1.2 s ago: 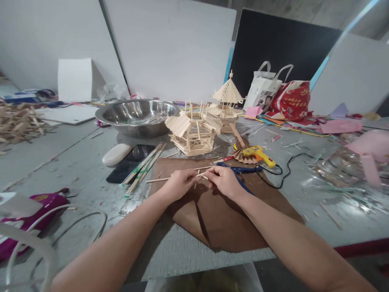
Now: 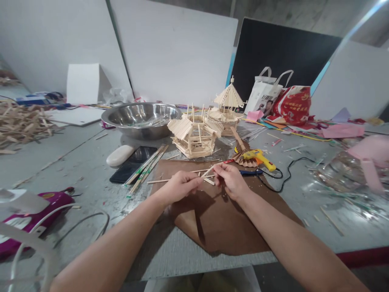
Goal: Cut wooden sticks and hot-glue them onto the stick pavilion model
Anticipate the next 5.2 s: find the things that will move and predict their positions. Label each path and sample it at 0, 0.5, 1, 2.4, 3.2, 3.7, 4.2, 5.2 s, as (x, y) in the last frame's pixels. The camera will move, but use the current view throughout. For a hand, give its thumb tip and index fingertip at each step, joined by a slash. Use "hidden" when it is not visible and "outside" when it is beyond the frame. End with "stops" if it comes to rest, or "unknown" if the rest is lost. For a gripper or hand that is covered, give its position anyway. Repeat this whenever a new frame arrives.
short wooden stick: (207, 172) (193, 143) (198, 134) hidden hidden hidden hidden hidden
left hand: (204, 180)/(200, 193) (196, 151)/(198, 157) (199, 140)/(202, 147) (194, 183)/(191, 185) (206, 171)/(204, 175) (212, 174)/(210, 181) (205, 173)/(201, 177) (199, 139)/(198, 146)
right hand: (214, 165)/(213, 171) (194, 209)/(197, 227) (191, 211)/(199, 220) (214, 173)/(212, 175) (217, 162)/(216, 158) (209, 171)/(210, 173) (211, 171)/(211, 175) (201, 190)/(200, 193)

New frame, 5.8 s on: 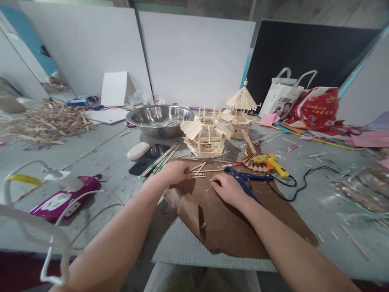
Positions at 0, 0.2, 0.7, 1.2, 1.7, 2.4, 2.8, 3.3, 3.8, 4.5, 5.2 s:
short wooden stick: hidden hidden (193, 158) (209, 134) (209, 134) (209, 133) (204, 141) (197, 175) (197, 172) stops
left hand: (189, 176)/(187, 175) (188, 178)/(187, 177) (197, 159)/(195, 165) (208, 143)/(208, 146) (208, 140)/(209, 144) (210, 140)/(209, 143) (203, 149)/(199, 154) (186, 180)/(184, 182) (188, 173)/(187, 175) (179, 170)/(182, 169) (181, 177)/(185, 177)
right hand: (213, 182)/(211, 184) (214, 182)/(212, 183) (214, 182)/(212, 185) (212, 184)/(210, 186) (211, 184)/(210, 187) (212, 184)/(211, 187) (212, 185)/(211, 187) (212, 184)/(211, 186) (215, 180)/(214, 183) (225, 174)/(225, 176) (221, 176)/(220, 177)

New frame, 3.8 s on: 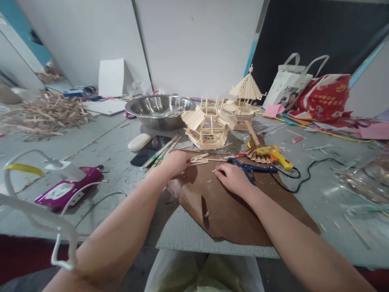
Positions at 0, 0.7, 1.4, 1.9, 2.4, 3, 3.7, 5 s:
thin wooden stick: hidden hidden hidden hidden hidden (210, 172) hidden (210, 164)
short wooden stick: (199, 161) (199, 161) (199, 161) (201, 169) (203, 177) (208, 188) (204, 189) (209, 183)
short wooden stick: (199, 167) (199, 167) (199, 167) (200, 175) (202, 179) (207, 190) (205, 190) (209, 186)
short wooden stick: (216, 170) (219, 168) (217, 169) hidden hidden (218, 167) (218, 167) (221, 160)
left hand: (189, 165)/(188, 166) (180, 161)/(183, 161) (182, 168)/(186, 169) (198, 166)/(194, 167) (201, 176)/(193, 180) (207, 172)/(209, 173) (201, 154)/(201, 156) (200, 165)/(200, 166)
right hand: (217, 172)/(216, 174) (227, 165)/(227, 168) (222, 167)/(222, 169) (212, 175)/(211, 175) (213, 178)/(211, 172) (214, 189)/(213, 189) (210, 191)/(212, 192) (228, 164)/(228, 164)

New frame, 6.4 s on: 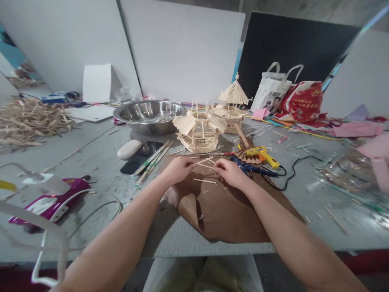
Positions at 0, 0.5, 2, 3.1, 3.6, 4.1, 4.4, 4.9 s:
thin wooden stick: (203, 161) (207, 161) (212, 161) stops
left hand: (195, 166)/(196, 170) (200, 166)/(199, 170) (204, 168)/(207, 169) stops
right hand: (215, 169)/(215, 171) (214, 166)/(216, 156) (221, 156)/(219, 159) stops

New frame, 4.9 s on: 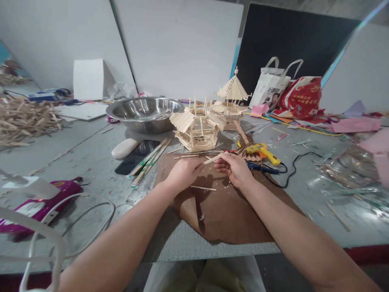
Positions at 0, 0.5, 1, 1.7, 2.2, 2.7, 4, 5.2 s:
blue-handled cutter: (255, 167) (255, 167) (255, 167) (248, 164) (259, 121) (245, 136) (225, 160) (220, 167)
thin wooden stick: (213, 159) (212, 159) (209, 154) (206, 150) (198, 138) (204, 143) (208, 140) (218, 149)
short wooden stick: (213, 161) (211, 161) (205, 163) (213, 173) stops
left hand: (204, 166)/(206, 168) (201, 164)/(202, 169) (198, 163)/(199, 169) (199, 159)/(195, 171) (195, 151)/(197, 155) (202, 156)/(203, 160) (202, 156)/(203, 161) (208, 166)/(205, 167)
right hand: (220, 155)/(220, 158) (220, 155)/(219, 158) (218, 163)/(221, 165) (252, 174)/(256, 174) (258, 147)/(256, 149) (240, 162)/(240, 162) (230, 176)/(228, 154) (229, 183)/(221, 163)

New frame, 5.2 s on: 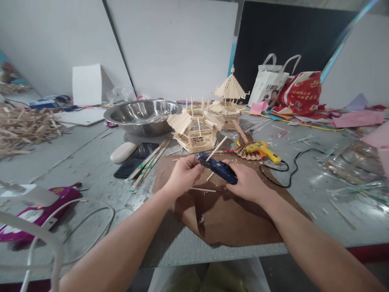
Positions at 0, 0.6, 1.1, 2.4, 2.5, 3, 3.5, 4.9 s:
left hand: (206, 167)/(204, 169) (209, 165)/(203, 170) (208, 165)/(203, 170) (211, 165)/(210, 173) stops
right hand: (229, 184)/(221, 163) (229, 183)/(221, 164) (230, 182)/(223, 168) (231, 183)/(225, 172) (230, 183)/(225, 174) (231, 181)/(225, 168) (230, 184)/(225, 174) (229, 181)/(226, 170)

